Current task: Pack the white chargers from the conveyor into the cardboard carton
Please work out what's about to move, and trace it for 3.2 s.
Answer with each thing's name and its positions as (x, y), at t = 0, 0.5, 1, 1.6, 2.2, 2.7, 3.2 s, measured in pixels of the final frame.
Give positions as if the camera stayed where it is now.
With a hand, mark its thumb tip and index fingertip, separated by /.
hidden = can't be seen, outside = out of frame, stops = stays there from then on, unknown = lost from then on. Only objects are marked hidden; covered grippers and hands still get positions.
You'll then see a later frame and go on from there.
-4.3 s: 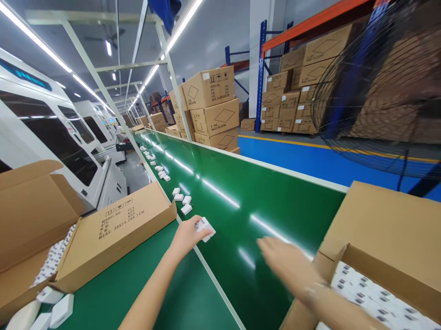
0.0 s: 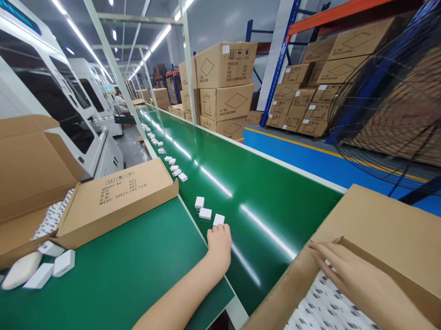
stack of white chargers: (218, 221) (210, 215) (210, 213) (234, 220) (226, 231) (258, 256) (322, 311)
left hand: (224, 236)/(225, 230) (206, 219)/(208, 210) (210, 221)/(208, 213) (212, 224)/(217, 214) (207, 217)/(216, 218) stops
right hand: (317, 256)/(309, 250) (222, 231)/(217, 230) (222, 208)/(218, 205) (233, 225)/(231, 217) (222, 235)/(222, 223) (253, 227)/(246, 245) (301, 282)/(295, 298)

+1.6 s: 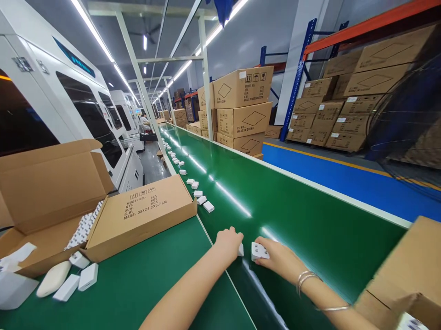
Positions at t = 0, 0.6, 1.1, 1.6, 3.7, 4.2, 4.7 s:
stack of white chargers: (259, 251) (250, 264) (297, 306) outside hidden hidden hidden
small bunch of white chargers: hidden hidden hidden hidden (232, 242) (235, 250) (239, 248)
left hand: (234, 253)/(239, 241) (229, 244)/(238, 246) (229, 245)/(238, 248) (228, 246)/(237, 249) (229, 247)/(238, 249) (226, 245)/(235, 244) (238, 252)/(238, 241)
right hand: (258, 257)/(256, 247) (247, 268)/(245, 253) (286, 265)/(279, 288) outside unknown

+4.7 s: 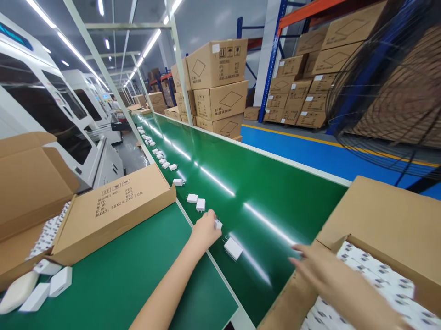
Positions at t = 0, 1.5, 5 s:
small bunch of white chargers: (217, 225) (238, 239) hidden
left hand: (216, 228)/(216, 218) (227, 245)/(231, 231) (218, 211)/(223, 211)

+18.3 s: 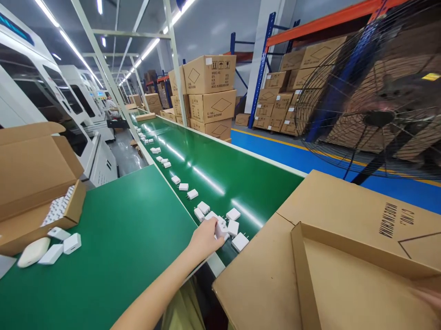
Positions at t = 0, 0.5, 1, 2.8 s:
pair of white chargers: (220, 227) (225, 241) (240, 265) hidden
flat printed cardboard carton: hidden (313, 243) (313, 243) (368, 320)
left hand: (219, 235)/(220, 228) (224, 246)/(225, 238) (241, 264)/(242, 252) outside

